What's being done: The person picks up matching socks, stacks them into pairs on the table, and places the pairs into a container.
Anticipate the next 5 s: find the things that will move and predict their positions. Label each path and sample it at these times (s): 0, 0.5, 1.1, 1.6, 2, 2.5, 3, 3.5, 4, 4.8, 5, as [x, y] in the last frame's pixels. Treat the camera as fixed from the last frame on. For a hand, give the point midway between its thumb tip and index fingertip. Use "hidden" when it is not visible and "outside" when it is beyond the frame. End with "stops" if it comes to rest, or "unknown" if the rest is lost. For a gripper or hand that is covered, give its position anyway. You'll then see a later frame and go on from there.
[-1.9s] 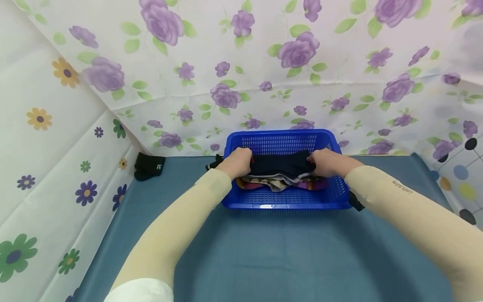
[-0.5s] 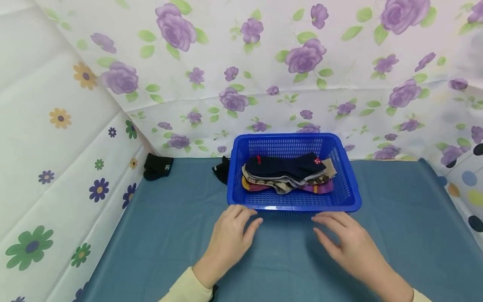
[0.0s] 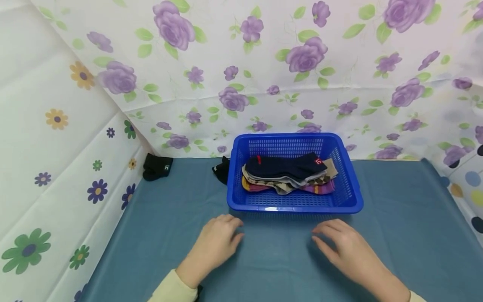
black ankle sock: [222, 170] [222, 170] [228, 162] [224, 177] [239, 226] [280, 245] [284, 235] [290, 245] [297, 233] [284, 242] [284, 244]
left hand: [240, 226] [209, 168] [231, 168] [224, 192] [239, 233] [278, 242] [276, 228] [295, 232] [275, 225] [251, 227] [246, 230]
right hand: [307, 236] [305, 235] [304, 237] [300, 240] [295, 239] [285, 239] [297, 228] [295, 227] [313, 217] [310, 236] [309, 236]

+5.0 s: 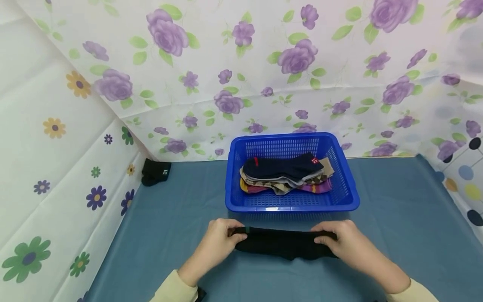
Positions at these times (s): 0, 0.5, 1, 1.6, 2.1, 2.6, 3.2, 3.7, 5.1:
left hand: [245, 230] [239, 235] [239, 235] [244, 225] [252, 235] [252, 236] [243, 228] [196, 186] [175, 171]
right hand: [307, 235] [306, 232] [304, 233] [306, 231] [306, 240] [306, 242] [309, 230] [318, 225] [322, 230]

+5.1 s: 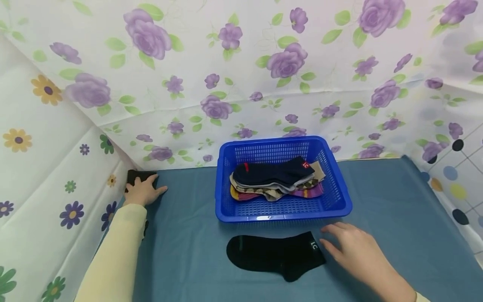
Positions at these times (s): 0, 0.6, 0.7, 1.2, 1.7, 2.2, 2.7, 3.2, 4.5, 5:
black ankle sock: [140, 178] [144, 182] [145, 184] [168, 186] [224, 200] [271, 220] [277, 229] [283, 241] [288, 223] [277, 230]
left hand: [161, 179] [154, 189] [153, 191] [174, 192] [226, 208] [270, 224] [269, 219] [276, 222] [256, 233] [248, 240]
right hand: [315, 237] [311, 237] [310, 237] [306, 237] [295, 237] [279, 231] [276, 226] [281, 220] [304, 202] [307, 202]

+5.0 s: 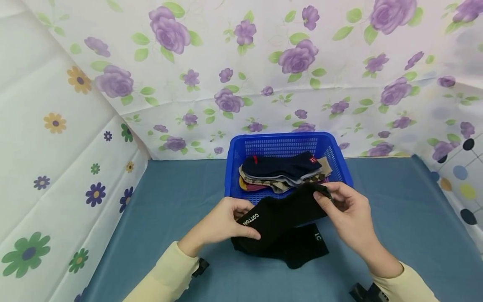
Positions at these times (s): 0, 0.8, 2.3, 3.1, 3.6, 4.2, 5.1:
black ankle sock: [282, 215] [282, 226] [282, 240] stops
left hand: [255, 225] [235, 219] [238, 229] [239, 225] [238, 228] [247, 232] [242, 228]
right hand: [313, 192] [318, 224] [311, 228] [313, 230] [311, 236] [306, 238] [304, 235]

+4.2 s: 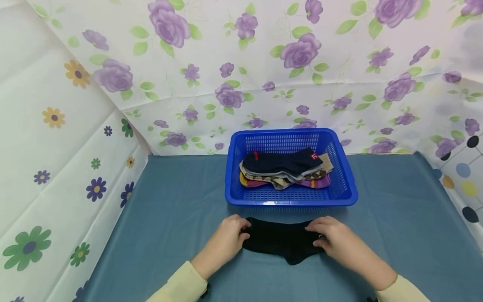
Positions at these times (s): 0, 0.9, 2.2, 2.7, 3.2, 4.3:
black ankle sock: [283, 247] [282, 246] [282, 243] [286, 215] [288, 157] [281, 160]
black ankle sock: [282, 237] [281, 237] [282, 235] [286, 209] [288, 151] [281, 156]
left hand: [247, 228] [242, 225] [245, 226] [241, 199] [241, 144] [242, 150]
right hand: [306, 234] [304, 231] [308, 229] [323, 204] [323, 148] [305, 148]

